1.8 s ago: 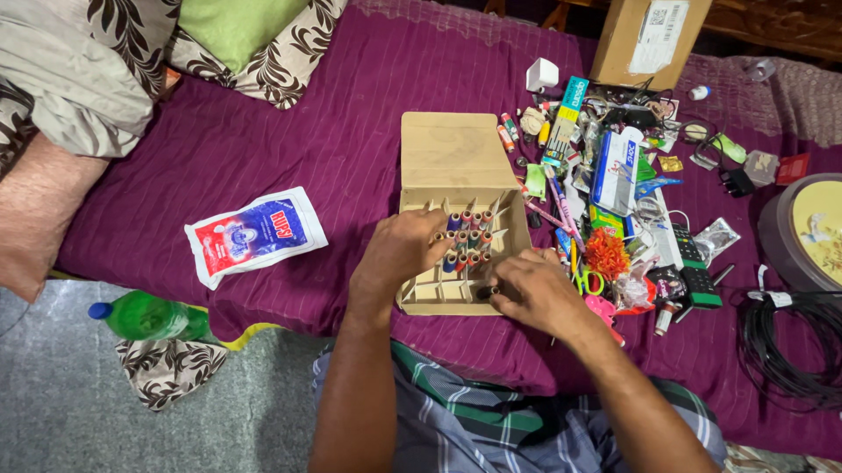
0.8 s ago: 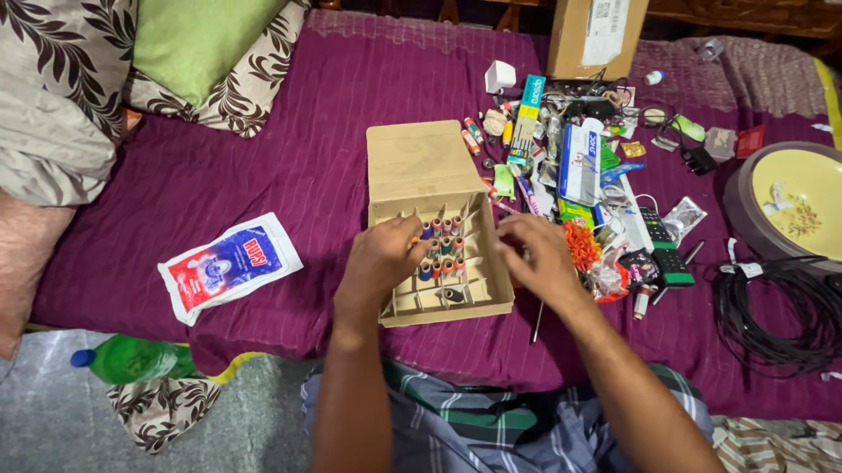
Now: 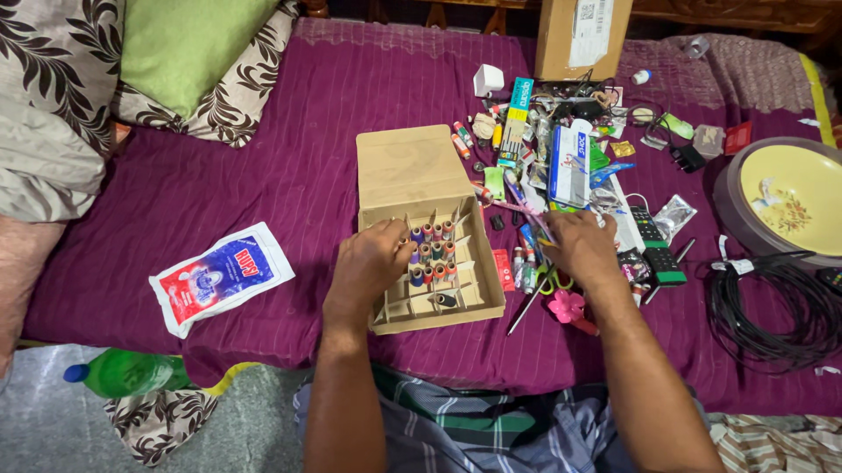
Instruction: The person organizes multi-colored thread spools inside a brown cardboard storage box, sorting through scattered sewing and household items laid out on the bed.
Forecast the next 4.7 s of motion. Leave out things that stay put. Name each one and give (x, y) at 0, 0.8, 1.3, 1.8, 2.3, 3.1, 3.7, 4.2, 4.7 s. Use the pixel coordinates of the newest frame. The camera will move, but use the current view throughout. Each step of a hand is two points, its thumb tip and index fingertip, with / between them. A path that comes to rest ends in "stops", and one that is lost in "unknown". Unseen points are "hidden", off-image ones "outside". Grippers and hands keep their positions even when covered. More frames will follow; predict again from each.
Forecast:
blue and white flat box: (570, 166) (573, 158) (576, 154) (598, 147) stops
left hand: (410, 241)/(401, 236) (405, 226)/(393, 222) (391, 214)/(384, 216) (399, 217)/(389, 221) (397, 216)/(387, 220) (397, 219)/(386, 222) (398, 220)/(388, 223) stops
right hand: (544, 247)/(548, 221) (538, 238)/(548, 201) (529, 219)/(538, 180) (551, 203)/(582, 173) (583, 208)/(589, 193) (525, 261)/(520, 229) (528, 255)/(528, 250) (500, 261)/(510, 225) (506, 240)/(506, 223)

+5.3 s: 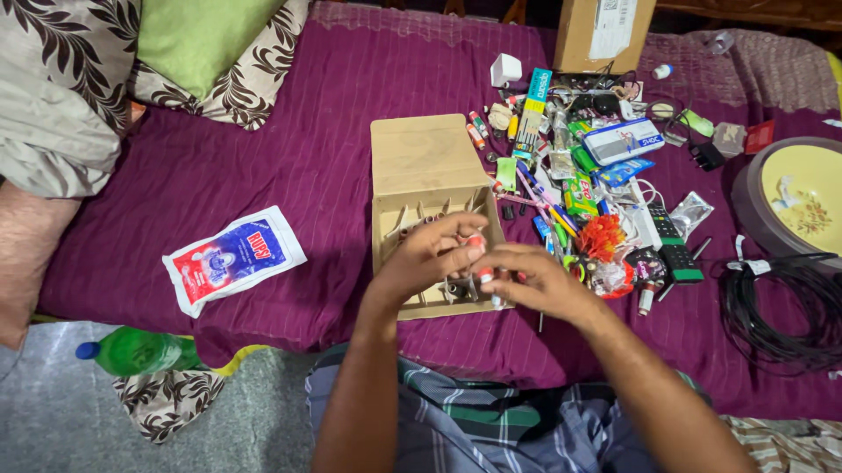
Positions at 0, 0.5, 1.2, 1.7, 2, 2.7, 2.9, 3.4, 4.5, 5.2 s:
red thread spool: (475, 243) (423, 257) (440, 276) (445, 277) (442, 272) (435, 257) (434, 255) (433, 251) (436, 281) (445, 287)
grey thread spool: (489, 284) (472, 272) (472, 282) (470, 283) (461, 287) (457, 288) (457, 289) (455, 286) (459, 286) (468, 282)
left hand: (475, 251)/(485, 227) (427, 259)/(427, 249) (436, 277)/(444, 260) (440, 277)/(449, 262) (440, 273)/(446, 258) (433, 260)/(437, 244) (432, 259)/(436, 241) (431, 257)/(433, 244) (438, 289)/(439, 270) (443, 270)/(457, 269)
right hand: (486, 289)/(474, 268) (474, 273)/(471, 259) (480, 288)/(474, 270) (474, 286)/(468, 269) (471, 292)/(463, 279) (467, 293)/(464, 283) (468, 291)/(457, 284) (464, 302)/(452, 301) (469, 300)/(461, 277) (575, 211)/(572, 196)

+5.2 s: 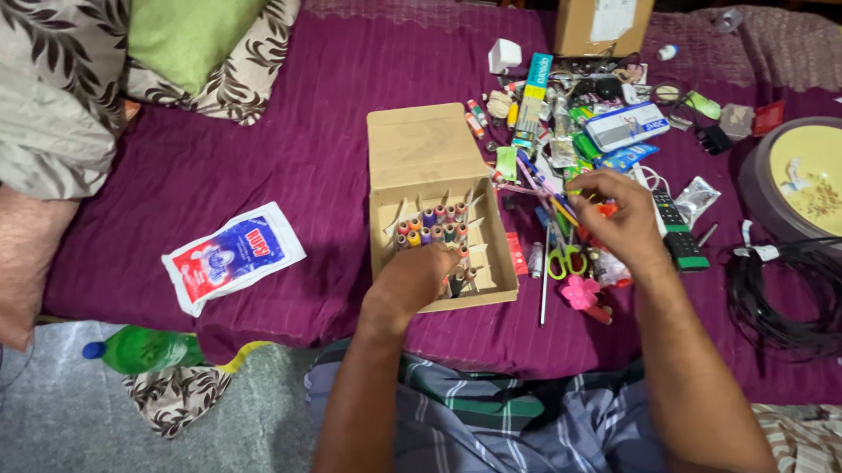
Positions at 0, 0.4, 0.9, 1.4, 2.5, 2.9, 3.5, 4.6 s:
teal and white thread spool: (535, 259) (535, 259) (536, 263) (542, 243) (444, 257) (426, 271) (426, 284) (426, 293)
left hand: (442, 265)/(456, 263) (437, 269)/(448, 266) (450, 291)/(446, 268) (452, 251)/(432, 243) (451, 271)/(456, 241) (430, 283)/(428, 264) (424, 287)/(433, 271) (425, 205)/(408, 213)
right hand: (575, 201)/(572, 186) (586, 205)/(586, 193) (543, 286)/(527, 243) (548, 268)/(533, 234) (511, 267)/(498, 226) (506, 261)/(495, 238) (508, 260)/(498, 239) (528, 220)/(523, 201)

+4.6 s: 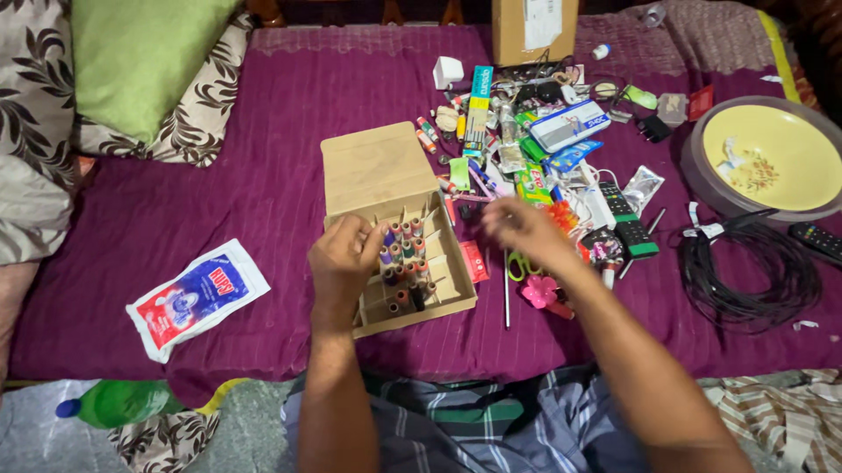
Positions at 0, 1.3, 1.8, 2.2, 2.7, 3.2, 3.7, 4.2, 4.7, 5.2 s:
orange artificial flower: (562, 217) (642, 207) (624, 190) stops
pale pink thread spool: (446, 185) (446, 185) (446, 185) (446, 185) (446, 185) (446, 185) (460, 190) (477, 196) (440, 274) (418, 251)
coral pink thread spool: (450, 209) (450, 209) (450, 209) (450, 209) (453, 208) (462, 190) (470, 174) (494, 183) (455, 246) (500, 220)
left hand: (383, 224)/(368, 234) (375, 226)/(358, 238) (376, 228)/(359, 239) (374, 226)/(357, 237) (367, 220)/(353, 236) (355, 217)/(342, 231) (346, 212)/(333, 229) (383, 227)/(376, 224) (428, 283)/(430, 270) (409, 256)/(411, 239)
right hand: (490, 228)/(484, 209) (562, 206)/(563, 194) (471, 270)/(457, 234) (475, 254)/(470, 221) (467, 244)/(455, 217) (472, 218)/(474, 198) (469, 183)/(471, 176) (493, 217)/(496, 203) (456, 283)/(457, 263) (509, 240)/(507, 231)

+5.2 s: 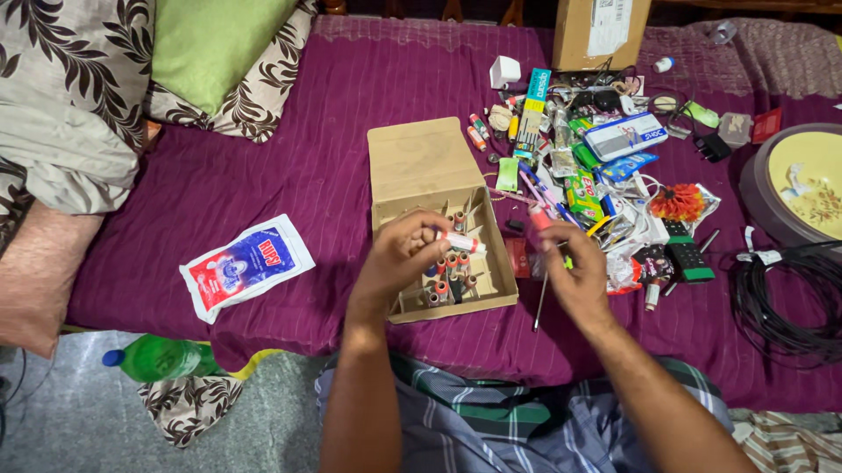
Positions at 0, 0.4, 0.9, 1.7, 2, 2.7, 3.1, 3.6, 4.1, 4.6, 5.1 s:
pale pink thread spool: (459, 242) (421, 248) (409, 268) (411, 272) (411, 272) (411, 272) (411, 272) (411, 272) (411, 272) (411, 272) hidden
coral pink thread spool: (541, 221) (557, 229) (541, 240) (530, 244) (532, 244) (505, 282) (478, 265) (407, 269) hidden hidden hidden
left hand: (448, 247)/(451, 231) (423, 259)/(421, 248) (413, 274)/(411, 265) (407, 239)/(399, 235) (410, 219)/(406, 216) (503, 288)/(503, 273) (463, 269)/(464, 253) (411, 268)/(404, 262) (401, 269)/(400, 271) (405, 267)/(405, 263) (436, 213)/(420, 212)
right hand: (547, 242)/(546, 233) (568, 234)/(568, 224) (542, 246)/(546, 234) (533, 251)/(535, 236) (534, 249)/(536, 235) (502, 290)/(514, 260) (513, 277)/(514, 269) (521, 260)/(521, 253) (516, 260)/(515, 253) (517, 259)/(516, 253) (548, 251)/(530, 228)

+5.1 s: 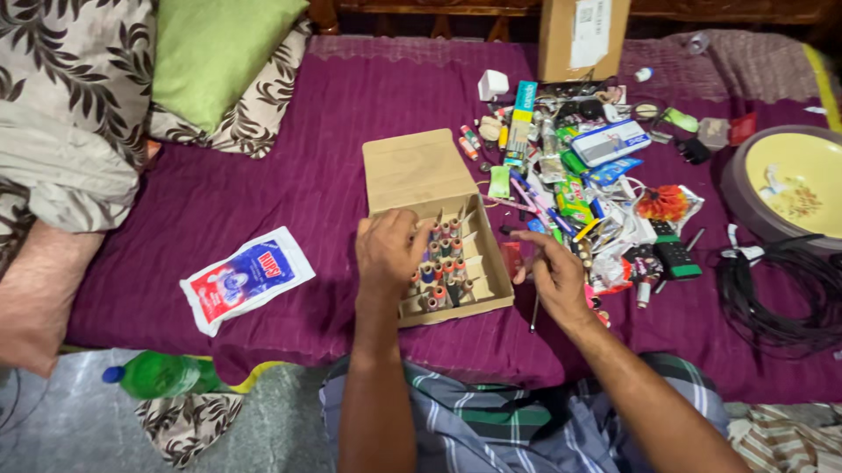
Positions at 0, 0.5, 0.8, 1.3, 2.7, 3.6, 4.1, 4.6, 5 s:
pink and white thread spool: (467, 147) (467, 147) (467, 147) (467, 147) hidden (503, 273) (496, 268) (455, 241) (408, 275)
orange thread spool: (471, 137) (471, 137) (471, 137) (471, 137) hidden (522, 273) (531, 272) (546, 261) (541, 252)
left hand: (431, 224)/(416, 223) (428, 226)/(417, 225) (427, 225)/(416, 227) (419, 221)/(411, 224) (409, 206)/(402, 211) (496, 282)/(497, 255) (488, 272)/(487, 260) (439, 250)/(440, 236) (407, 271)/(409, 265)
right hand: (539, 259)/(521, 237) (686, 200)/(707, 187) (670, 204)/(681, 192) (554, 226)/(552, 205) (504, 176)/(499, 161) (509, 287)/(499, 261) (514, 281)/(505, 271) (530, 264)/(524, 262) (543, 256)/(524, 262)

